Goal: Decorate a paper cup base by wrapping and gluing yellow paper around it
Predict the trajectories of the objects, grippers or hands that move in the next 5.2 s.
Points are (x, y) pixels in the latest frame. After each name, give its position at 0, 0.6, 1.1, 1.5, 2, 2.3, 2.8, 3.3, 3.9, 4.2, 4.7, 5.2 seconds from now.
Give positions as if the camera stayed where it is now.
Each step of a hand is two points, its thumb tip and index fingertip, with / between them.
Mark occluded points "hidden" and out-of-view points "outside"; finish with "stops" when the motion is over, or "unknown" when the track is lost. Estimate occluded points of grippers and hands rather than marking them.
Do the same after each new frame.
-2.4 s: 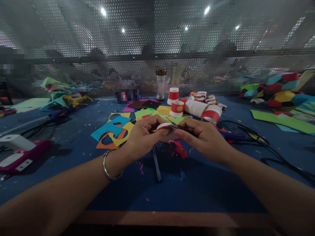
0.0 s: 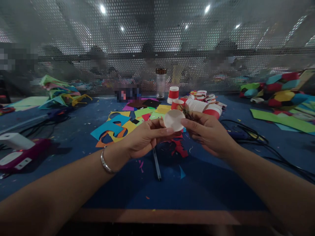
white paper cup base: (174, 121) (168, 140) (164, 130) (162, 120) (163, 122) (164, 123) (164, 123) (162, 121) (165, 121) (165, 122) (162, 121) (165, 141)
small thread snips: (187, 114) (179, 125) (181, 118) (177, 125) (176, 132) (175, 132) (176, 132) (174, 131) (178, 129) stops
left hand: (176, 131)/(173, 124) (174, 125)/(176, 139) (167, 143)/(170, 123) (166, 133)/(166, 111) (165, 133)/(167, 114) (166, 134)/(170, 115) (167, 135)/(170, 115) (167, 132)/(167, 113) (167, 133)/(169, 114) (166, 134)/(170, 115) (165, 126)/(170, 118) (173, 142)/(167, 145)
right hand: (175, 122)/(181, 124) (169, 135)/(177, 136) (177, 120)/(177, 127) (172, 130)/(173, 130) (168, 136)/(171, 136) (169, 136)/(172, 138) (169, 136)/(171, 137) (169, 136)/(172, 138) (172, 131)/(174, 134) (171, 132)/(173, 135) (171, 128)/(176, 134) (168, 136)/(176, 136)

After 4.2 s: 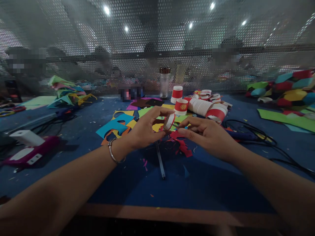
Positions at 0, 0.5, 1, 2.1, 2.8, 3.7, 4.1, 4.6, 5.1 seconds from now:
white paper cup base: (169, 122) (167, 121) (170, 140) (171, 140) (167, 126) (172, 128) (172, 128) (172, 129) (176, 130)
small thread snips: (184, 128) (185, 126) (183, 126) (187, 122) (188, 121) (188, 120) (183, 119) (183, 120) (187, 123)
left hand: (170, 133)/(174, 115) (169, 125)/(174, 118) (177, 142)/(172, 144) (187, 143)/(176, 148) (172, 129)/(169, 132) (178, 119)/(176, 124) (178, 117)/(175, 122) (179, 119)/(175, 125) (178, 124)/(180, 131)
right hand: (176, 131)/(177, 135) (176, 128)/(181, 134) (172, 135)/(180, 136) (176, 131)/(185, 137) (176, 127)/(180, 132) (177, 127)/(181, 129) (179, 122)/(182, 130) (180, 124)/(181, 132) (182, 127)/(186, 135)

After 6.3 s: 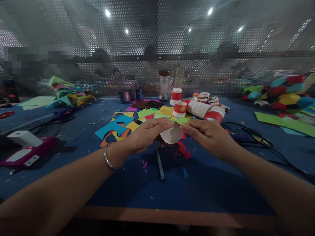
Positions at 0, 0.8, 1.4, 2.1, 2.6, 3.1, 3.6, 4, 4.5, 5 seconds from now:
white paper cup base: (172, 132) (173, 131) (174, 134) (171, 131) (176, 148) (171, 151) (172, 153) stops
small thread snips: (183, 124) (185, 121) (187, 122) (191, 119) (187, 127) (188, 136) (189, 139) stops
left hand: (178, 121)/(174, 135) (175, 121)/(177, 129) (177, 123)/(176, 130) (177, 142)/(172, 123) (182, 161)/(181, 140) (173, 163)/(172, 148) (176, 165)/(170, 151) (178, 167)/(170, 155) (180, 168)/(171, 156) (181, 165)/(170, 153)
right hand: (178, 126)/(192, 139) (179, 124)/(186, 133) (177, 129)/(183, 133) (179, 125)/(184, 128) (184, 132)/(184, 132) (187, 139)/(189, 139) (189, 140)/(191, 138) (189, 142)/(191, 139) stops

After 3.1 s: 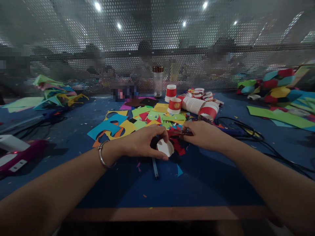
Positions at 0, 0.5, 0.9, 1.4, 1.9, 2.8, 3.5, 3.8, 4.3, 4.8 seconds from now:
small thread snips: (183, 132) (184, 135) (183, 136) (184, 137) (185, 137) (183, 139) hidden hidden hidden hidden
left hand: (167, 161)/(166, 145) (170, 162)/(164, 149) (172, 163)/(164, 152) (174, 164)/(165, 153) (175, 161)/(165, 150) (157, 143)/(147, 141) (130, 120)/(129, 118) (130, 127)/(128, 121) (133, 130)/(127, 121) (133, 133)/(131, 120)
right hand: (182, 136)/(184, 135) (183, 137)/(185, 134) (184, 138)/(185, 136) (185, 139)/(185, 135) (185, 139)/(186, 135) (183, 138)/(190, 137) stops

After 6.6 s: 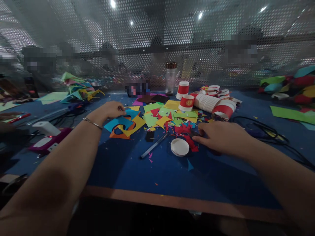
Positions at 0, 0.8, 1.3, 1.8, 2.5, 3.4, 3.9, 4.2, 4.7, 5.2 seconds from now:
yellow paper square: (173, 105) (173, 105) (173, 105) (173, 105) (173, 105) (172, 104) (168, 88) (180, 108) (174, 103) (161, 95)
left hand: (126, 114)/(123, 113) (125, 112)/(124, 111) (125, 109)/(122, 108) (181, 145)/(174, 131) (171, 137)/(170, 124) (170, 108)/(164, 106) (163, 96)/(163, 97) (174, 117)/(172, 107) (166, 112)/(161, 96) (162, 106)/(165, 102)
right hand: (194, 135)/(202, 137) (194, 135)/(203, 137) (194, 136)/(203, 137) (195, 135)/(203, 136) (195, 136)/(203, 137) (195, 136)/(201, 137) (195, 135)/(202, 137) (193, 130)/(199, 131) (190, 138)/(186, 135) (190, 152)/(188, 156)

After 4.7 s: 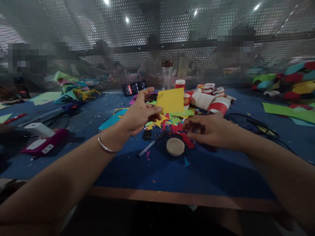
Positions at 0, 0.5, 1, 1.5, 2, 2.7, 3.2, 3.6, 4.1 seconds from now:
white paper cup base: (175, 147) (175, 147) (174, 147) (176, 128) (176, 126) (176, 126) (176, 127) (176, 126) (145, 98)
yellow paper square: (170, 101) (158, 94) (155, 112) (166, 131) (166, 134) (166, 134) (166, 135) (166, 135) (141, 96)
left hand: (162, 110)/(157, 94) (159, 104)/(161, 101) (155, 99)/(153, 102) (170, 113)/(170, 118) (181, 127)/(176, 119) (178, 124)/(175, 120) (179, 122)/(177, 120) (175, 118)/(175, 118) (143, 102)/(147, 94)
right hand: (186, 135)/(182, 132) (186, 149)/(185, 153) (184, 153)/(184, 157) (179, 126)/(186, 129) (180, 121)/(186, 126) (176, 134)/(178, 120) (176, 134)/(178, 120) (177, 133)/(179, 120) (181, 124)/(182, 117)

